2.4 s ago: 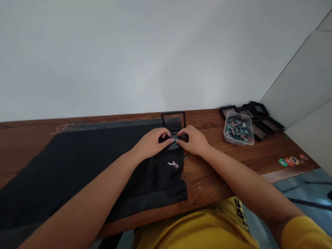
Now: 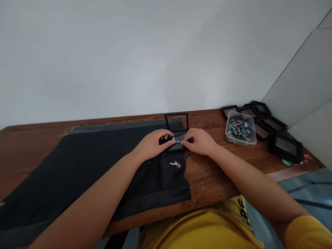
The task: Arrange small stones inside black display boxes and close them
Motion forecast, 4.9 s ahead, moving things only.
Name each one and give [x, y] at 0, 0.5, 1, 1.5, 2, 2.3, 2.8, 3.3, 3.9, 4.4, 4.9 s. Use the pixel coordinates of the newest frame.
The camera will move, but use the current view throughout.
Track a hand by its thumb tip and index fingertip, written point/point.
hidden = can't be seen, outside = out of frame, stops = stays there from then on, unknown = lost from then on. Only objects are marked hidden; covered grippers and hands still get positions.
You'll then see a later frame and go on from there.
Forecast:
small pink stone: [177, 165] [177, 165] [177, 165] [177, 165] [177, 165] [177, 165] [178, 166] [180, 156] [172, 135] [172, 161] [172, 161]
left hand: [175, 141]/[172, 139] [174, 141]/[171, 140] [173, 141]/[173, 140] [175, 142]/[174, 139] [172, 139]/[173, 137] [173, 139]/[173, 136] [176, 169]/[176, 166] [180, 156]/[179, 158] [171, 135]/[169, 136] [173, 137]/[172, 138] [172, 152]/[160, 156]
right hand: [181, 142]/[182, 144] [178, 145]/[174, 145] [175, 143]/[173, 141] [178, 142]/[174, 139] [176, 144]/[175, 140] [176, 140]/[175, 137] [190, 156]/[187, 155] [191, 160]/[189, 159] [192, 163]/[189, 161] stops

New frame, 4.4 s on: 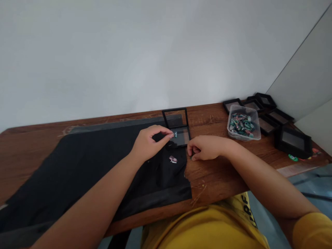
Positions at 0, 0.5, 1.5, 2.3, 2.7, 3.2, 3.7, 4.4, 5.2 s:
small pink stone: [173, 158] [173, 158] [175, 153] [172, 150] [172, 150] [172, 149] [171, 143] [171, 138] [182, 130]
left hand: [173, 134]/[172, 135] [172, 149]/[160, 153] [175, 153]/[172, 154] [174, 151]/[169, 151] [173, 150]/[168, 150] [173, 150]/[168, 150] [172, 144]/[168, 144] [172, 139]/[171, 138] [181, 130]/[181, 129]
right hand: [194, 160]/[191, 158] [194, 159]/[191, 156] [195, 159]/[193, 156] [183, 169]/[190, 163] [182, 173]/[189, 169] [190, 168]/[193, 163] [196, 166]/[193, 162] [195, 169]/[192, 166] [192, 155]/[188, 157]

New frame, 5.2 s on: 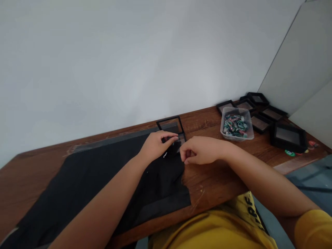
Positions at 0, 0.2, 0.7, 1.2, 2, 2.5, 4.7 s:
left hand: [176, 137]/[177, 137] [177, 138]/[180, 137] [177, 139]/[180, 139] [179, 141]/[180, 136] [178, 139]/[178, 134] [174, 136]/[175, 134] [163, 131]/[146, 115]
right hand: [188, 161]/[185, 163] [183, 146]/[180, 147] [188, 138]/[184, 139] [179, 139]/[180, 140] [173, 141]/[175, 139] [174, 139]/[173, 134] outside/[188, 220]

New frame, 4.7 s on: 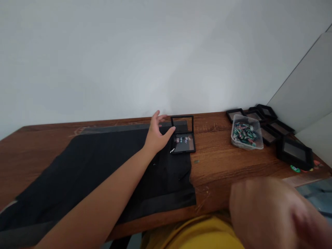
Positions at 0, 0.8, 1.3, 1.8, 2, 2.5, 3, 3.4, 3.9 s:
left hand: [173, 128]/[160, 110] [177, 131]/[177, 123] [178, 132]/[178, 125] [178, 133]/[178, 124] [178, 133]/[177, 124] [180, 132]/[175, 117] [198, 165]/[201, 163] [204, 167]/[203, 167] [195, 144]/[195, 145]
right hand: outside/[207, 215] [198, 162]/[195, 163] [200, 165]/[197, 164] [200, 165]/[198, 165] [200, 165]/[198, 165] [208, 159]/[204, 155] [211, 154]/[207, 152] [211, 155]/[206, 152] [208, 154]/[206, 151]

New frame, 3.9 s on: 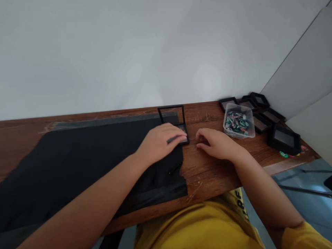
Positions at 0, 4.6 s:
left hand: [186, 135]/[186, 137] [169, 135]/[169, 132]

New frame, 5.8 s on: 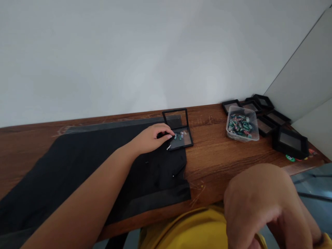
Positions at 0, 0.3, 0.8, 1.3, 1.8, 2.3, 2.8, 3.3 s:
left hand: [171, 135]/[174, 137] [173, 137]/[174, 136] [172, 137]/[174, 134] [178, 139]/[178, 133] [178, 137]/[178, 135] [178, 137]/[178, 134] [182, 139]/[181, 135] [182, 138]/[180, 136]

